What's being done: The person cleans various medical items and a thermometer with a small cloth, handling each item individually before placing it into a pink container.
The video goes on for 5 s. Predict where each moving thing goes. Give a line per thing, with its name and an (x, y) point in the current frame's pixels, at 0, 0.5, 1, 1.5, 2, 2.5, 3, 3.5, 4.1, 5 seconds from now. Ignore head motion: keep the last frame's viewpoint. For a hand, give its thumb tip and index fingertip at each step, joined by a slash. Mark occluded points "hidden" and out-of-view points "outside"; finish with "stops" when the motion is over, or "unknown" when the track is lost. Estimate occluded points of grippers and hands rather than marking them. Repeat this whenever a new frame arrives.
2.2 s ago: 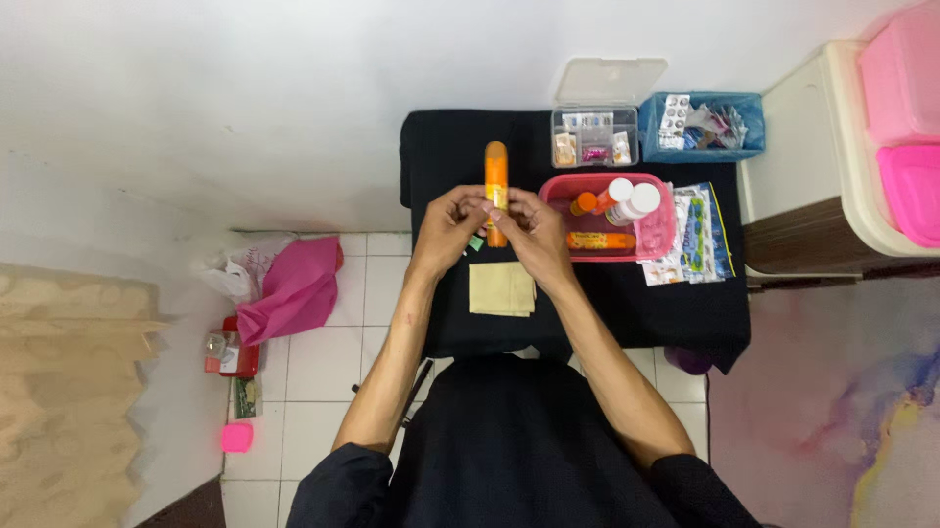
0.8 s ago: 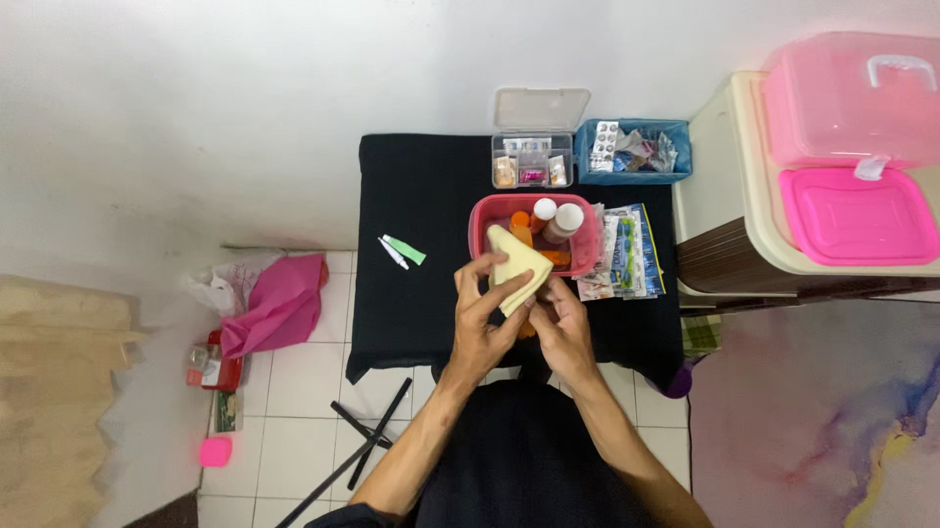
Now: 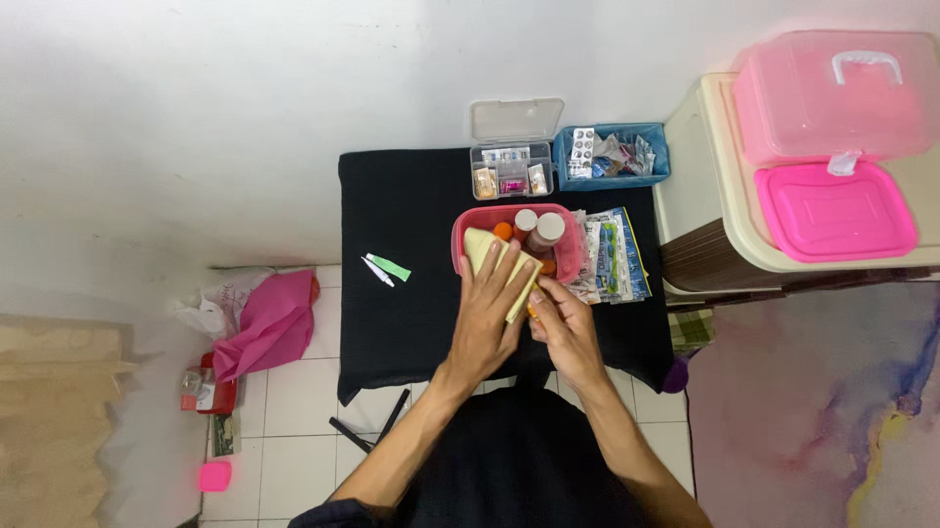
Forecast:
folded yellow cloth: (501, 268) (498, 271) (503, 268) (503, 274) (499, 276) (506, 274) (489, 258) (478, 264) (489, 271) (495, 281)
left hand: (511, 297)/(521, 257) (511, 307)/(527, 267) (508, 311)/(527, 270) (514, 313)/(528, 269) (512, 304)/(520, 261) (520, 311)/(536, 268) (496, 278)/(507, 242) (488, 282)/(495, 246) (507, 304)/(516, 264) (513, 314)/(521, 271)
right hand: (535, 294)/(523, 277) (527, 299)/(517, 288) (541, 290)/(528, 281) (550, 276)/(533, 280) (545, 276)/(538, 275) (538, 292)/(530, 281) (543, 293)/(536, 279) (535, 295)/(532, 276) (530, 290)/(531, 261) (540, 285)/(535, 267)

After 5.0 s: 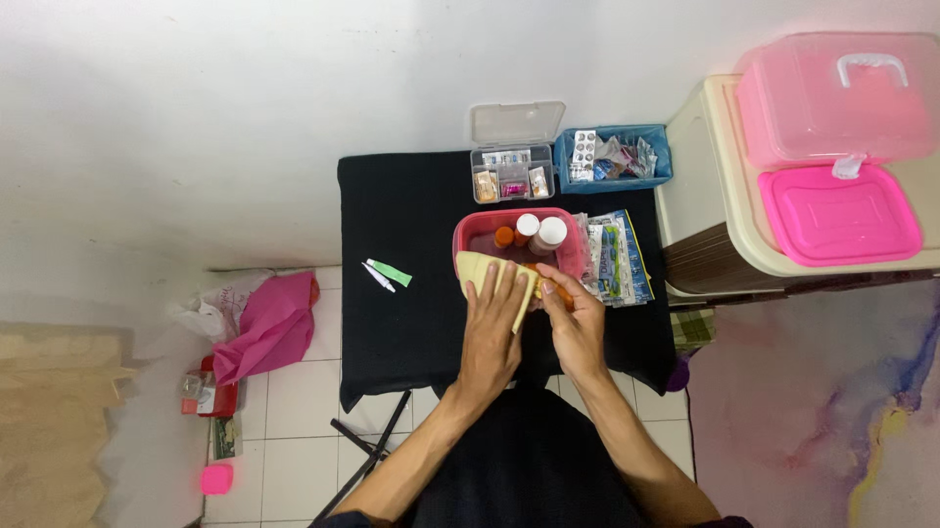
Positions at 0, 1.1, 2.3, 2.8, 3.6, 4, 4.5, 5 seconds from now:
folded yellow cloth: (496, 285) (508, 291) (474, 282) (478, 282) (490, 291) (491, 277) (473, 268) (487, 289)
left hand: (514, 318)/(522, 274) (518, 317)/(534, 283) (501, 306)/(507, 268) (484, 295)/(488, 263) (516, 319)/(527, 280) (511, 309)/(525, 267) (493, 294)/(504, 260) (516, 315)/(528, 283)
right hand: (541, 288)/(536, 269) (530, 298)/(544, 251) (535, 294)/(532, 272) (557, 277)/(536, 274) (549, 281)/(522, 282) (546, 284)/(524, 279) (551, 275)/(536, 280) (542, 284)/(520, 291)

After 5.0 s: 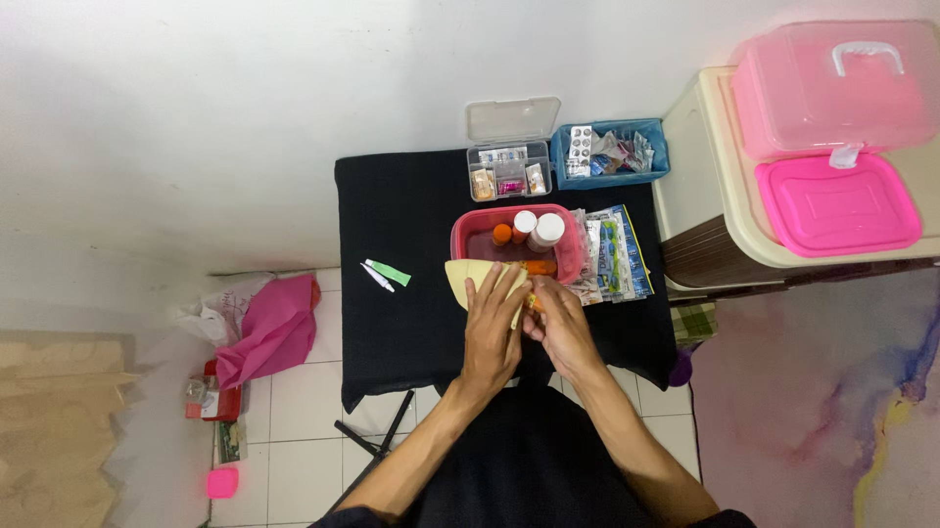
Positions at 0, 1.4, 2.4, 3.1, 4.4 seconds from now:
folded yellow cloth: (485, 286) (513, 305) (533, 276) (538, 286) (519, 301)
left hand: (515, 312)/(525, 279) (475, 274)/(458, 228) (501, 287)/(519, 297) (502, 296)/(522, 283) (503, 289)/(514, 274)
right hand: (540, 281)/(519, 288) (528, 291)/(519, 282) (556, 291)/(545, 255) (559, 297)/(555, 259) (524, 326)/(527, 281)

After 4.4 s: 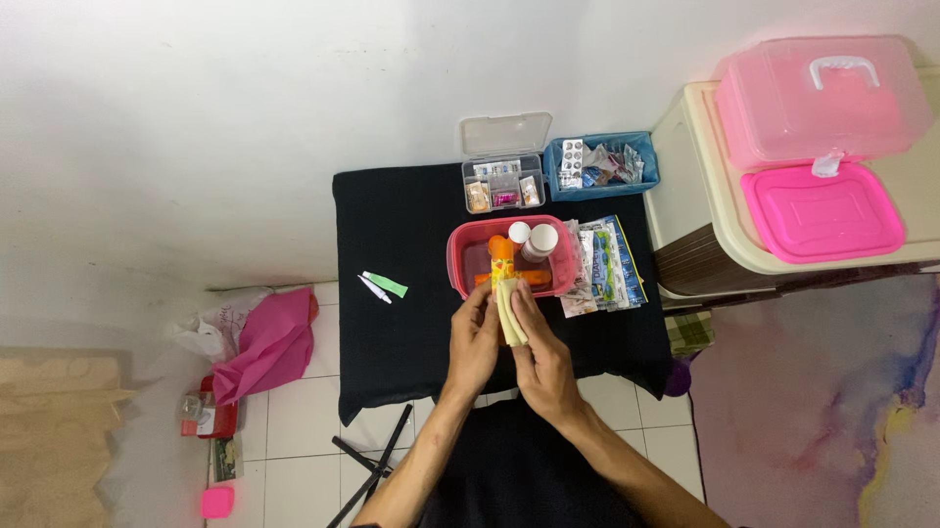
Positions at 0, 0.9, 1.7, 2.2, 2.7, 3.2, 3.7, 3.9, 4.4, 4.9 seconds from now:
orange tube with yellow label: (502, 286) (514, 299) (512, 298) (509, 301) (509, 304) (512, 304) (515, 303) (510, 293) (508, 286) (514, 299)
folded yellow cloth: (513, 309) (527, 273) (523, 295) (578, 257) (535, 292) (534, 295) (543, 291) (519, 316) (528, 304) (544, 289)
left hand: (497, 298)/(508, 283) (513, 312)/(517, 292) (506, 310)/(515, 296) (505, 315)/(514, 297) (512, 315)/(517, 297) (510, 315)/(512, 297) (516, 314)/(513, 292) (506, 309)/(507, 287) (509, 302)/(506, 293) (517, 314)/(517, 298)
right hand: (518, 334)/(519, 289) (531, 298)/(535, 252) (538, 316)/(518, 283) (577, 284)/(579, 243) (541, 316)/(521, 289) (537, 324)/(512, 295) (555, 315)/(543, 277) (535, 339)/(525, 300) (533, 322)/(532, 287) (541, 309)/(533, 277)

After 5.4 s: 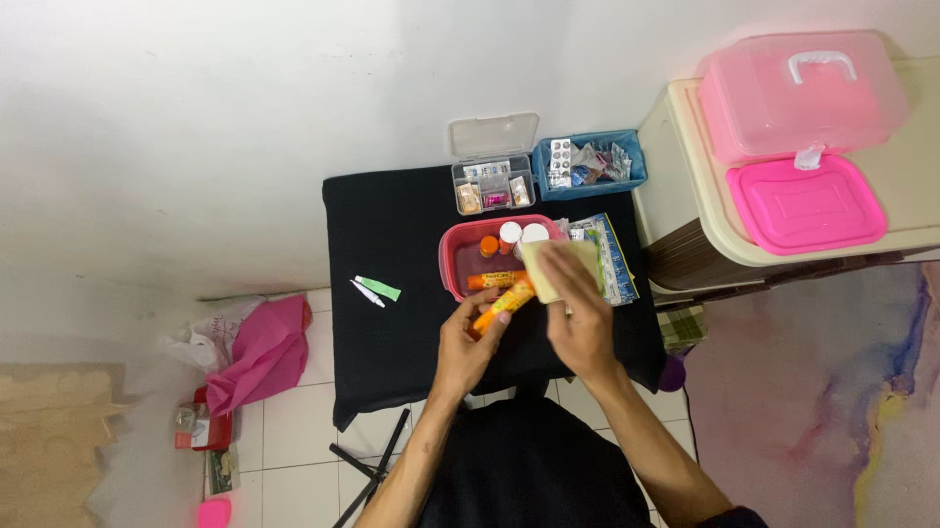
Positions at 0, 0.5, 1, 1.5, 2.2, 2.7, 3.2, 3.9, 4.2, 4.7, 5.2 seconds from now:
orange tube with yellow label: (510, 301) (503, 310) (492, 305) (484, 297) (504, 308) (504, 305) (501, 295) (507, 299) (520, 306) (517, 308) (522, 299)
folded yellow cloth: (558, 270) (547, 286) (559, 287) (528, 307) (545, 285) (552, 278) (526, 293) (533, 289) (551, 279) (538, 296) (549, 295)
left hand: (501, 315)/(498, 293) (499, 313)/(497, 307) (487, 306)/(492, 304) (472, 297)/(479, 295) (496, 312)/(501, 310) (496, 312)/(501, 308) (491, 304)/(500, 306) (500, 306)/(504, 305) (508, 313)/(513, 311) (508, 322)/(506, 304) (517, 309)/(521, 302)
right hand: (556, 288)/(548, 256) (554, 301)/(536, 272) (566, 309)/(554, 274) (535, 325)/(512, 304) (557, 300)/(544, 270) (557, 294)/(549, 264) (528, 311)/(510, 285) (541, 316)/(519, 292) (558, 292)/(543, 267) (544, 307)/(525, 286) (545, 315)/(549, 279)

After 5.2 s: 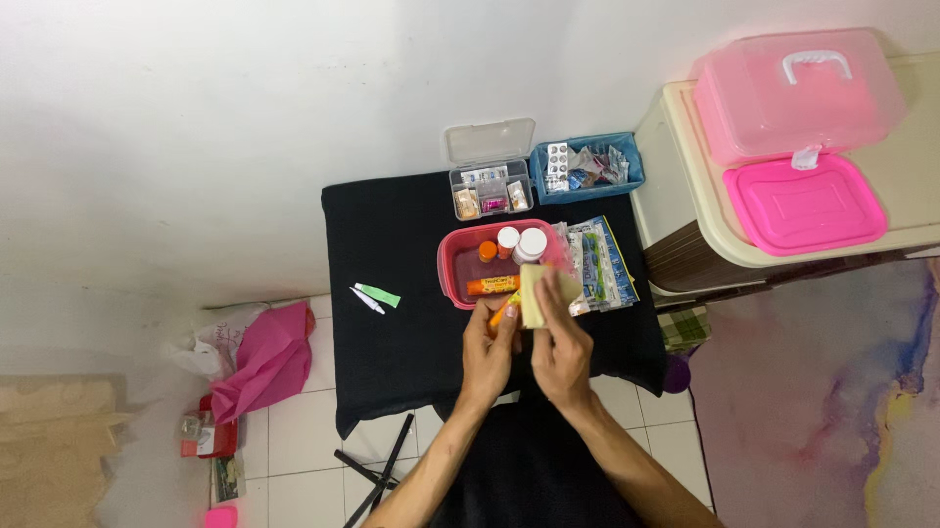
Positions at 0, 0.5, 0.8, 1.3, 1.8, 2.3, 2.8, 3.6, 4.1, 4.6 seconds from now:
folded yellow cloth: (543, 295) (541, 281) (517, 299) (521, 283) (503, 304) (511, 309) (448, 276) (479, 278) (510, 292) (504, 292)
left hand: (513, 309)/(516, 303) (503, 301)/(509, 299) (494, 298)/(502, 291) (499, 302)/(504, 297) (487, 304)/(499, 293) (463, 298)/(495, 293) (440, 291)/(424, 272) (467, 297)/(477, 262) (489, 346)/(513, 283) (490, 321)/(512, 273)
right hand: (541, 315)/(543, 279) (547, 303)/(541, 268) (519, 319)/(514, 283) (520, 304)/(518, 263) (529, 305)/(516, 274) (542, 287)/(536, 280) (537, 301)/(533, 287) (537, 310)/(526, 291) (547, 304)/(534, 294) (543, 303)/(529, 297)

